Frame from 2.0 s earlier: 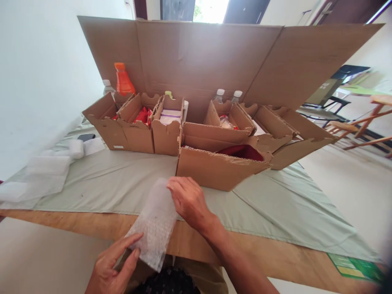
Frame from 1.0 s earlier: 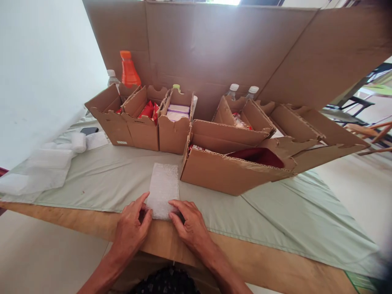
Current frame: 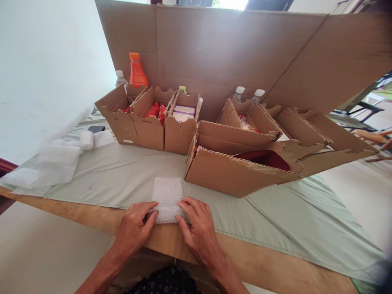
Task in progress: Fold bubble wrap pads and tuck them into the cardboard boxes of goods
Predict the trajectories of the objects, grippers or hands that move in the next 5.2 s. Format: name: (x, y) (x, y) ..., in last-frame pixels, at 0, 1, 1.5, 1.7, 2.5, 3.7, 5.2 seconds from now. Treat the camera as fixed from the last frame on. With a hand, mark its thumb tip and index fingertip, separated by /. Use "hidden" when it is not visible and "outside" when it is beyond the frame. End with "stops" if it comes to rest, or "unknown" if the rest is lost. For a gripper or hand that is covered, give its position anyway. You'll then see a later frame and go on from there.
bubble wrap sheet: (167, 201) (164, 202) (163, 213) (170, 230) (219, 246) (230, 167) (219, 168)
left hand: (155, 210)/(158, 205) (152, 205)/(151, 196) (163, 218)/(168, 209) (171, 231)/(175, 223) (187, 226)/(195, 209) (195, 180)/(212, 179) (193, 182)/(209, 180)
right hand: (181, 214)/(176, 205) (175, 215)/(167, 207) (175, 227)/(169, 223) (177, 240)/(182, 202) (226, 239)/(226, 244) (249, 172)/(241, 173) (241, 170)/(226, 169)

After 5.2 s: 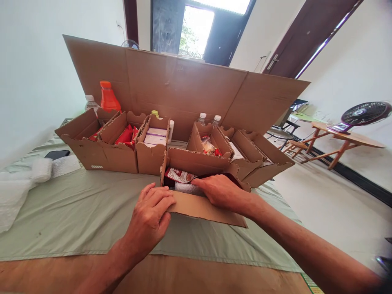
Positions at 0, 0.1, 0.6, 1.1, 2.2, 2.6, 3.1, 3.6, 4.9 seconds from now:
bubble wrap sheet: (187, 188) (189, 188) hidden hidden hidden hidden (175, 208) stops
cardboard box with dark red pouch: (201, 189) (201, 189) (200, 184) (200, 184) (202, 206) (200, 216) (198, 208) (203, 187) (169, 141)
left hand: (161, 207)/(175, 203) (162, 205)/(175, 201) (164, 182)/(151, 160) (167, 180)/(166, 165) (149, 199)/(144, 172) (155, 169)/(158, 160) (165, 221)/(160, 199) unknown
right hand: (205, 188)/(194, 187) (203, 187)/(200, 189) (257, 197)/(256, 181) (225, 188)/(216, 179) (227, 217)/(221, 190) (212, 279)/(225, 242) (199, 245)/(200, 219) (200, 223)/(200, 209) (174, 183)/(171, 170)

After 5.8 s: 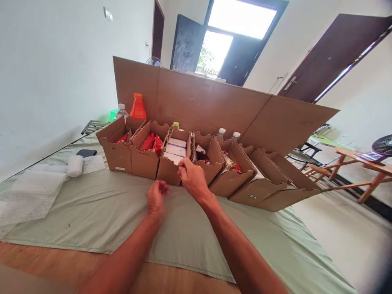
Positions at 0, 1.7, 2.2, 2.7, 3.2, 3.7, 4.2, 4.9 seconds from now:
cardboard box with white cartons: (175, 157) hidden (206, 199) stops
bubble wrap sheet: (37, 190) (37, 190) (34, 188) (92, 215) (164, 252) (190, 284) (184, 235) (185, 231)
left hand: (158, 177)/(163, 184) (104, 232)/(112, 224) (20, 173)/(11, 172) (68, 210)/(66, 217) outside/(149, 244) outside/(154, 291) (156, 227)/(153, 214) (166, 253)/(170, 235)

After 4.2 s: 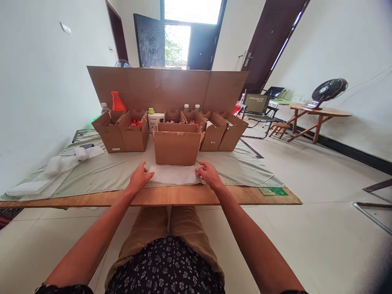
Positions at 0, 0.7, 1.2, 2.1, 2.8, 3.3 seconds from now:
left hand: (152, 167)/(149, 163) (163, 183)/(164, 174) (153, 177)/(149, 172) (153, 174)/(148, 169) (165, 183)/(164, 174) (156, 174)/(152, 170)
right hand: (194, 164)/(195, 162) (199, 182)/(195, 178) (188, 175)/(192, 171) (195, 175)/(197, 162) (185, 179)/(187, 173) (188, 177)/(191, 173)

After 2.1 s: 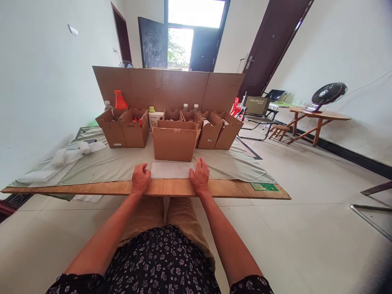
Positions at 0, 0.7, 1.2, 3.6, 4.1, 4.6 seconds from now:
bubble wrap sheet: (171, 170) (171, 170) (170, 170) (178, 131) (179, 129) (179, 127)
left hand: (152, 167)/(148, 162) (163, 176)/(162, 168) (154, 168)/(151, 164) (164, 127)/(165, 131) (173, 121)/(168, 131) (166, 117)/(166, 123)
right hand: (191, 169)/(193, 157) (182, 172)/(183, 167) (184, 171)/(188, 168) (195, 130)/(194, 133) (190, 121)/(196, 131) (199, 120)/(198, 130)

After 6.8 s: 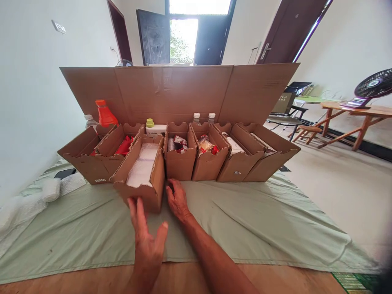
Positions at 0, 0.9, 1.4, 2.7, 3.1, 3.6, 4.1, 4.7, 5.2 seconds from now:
cardboard box with white cartons: hidden (150, 153) (145, 144) stops
cardboard box with bright red packets: (119, 147) (119, 147) (119, 147) (159, 206) (169, 194) (185, 180) (180, 178) (172, 185) (172, 185)
curled bubble wrap sheet: (59, 187) (59, 187) (59, 187) (59, 187) (59, 187) (59, 187) (57, 184) (69, 243) (166, 261)
right hand: (168, 187)/(164, 180) (169, 189)/(164, 185) (162, 187)/(157, 183) (215, 225)/(212, 194) (194, 216)/(196, 205) (199, 210)/(205, 212) (199, 208)/(204, 209) (203, 216)/(207, 202) (171, 263)/(170, 259)

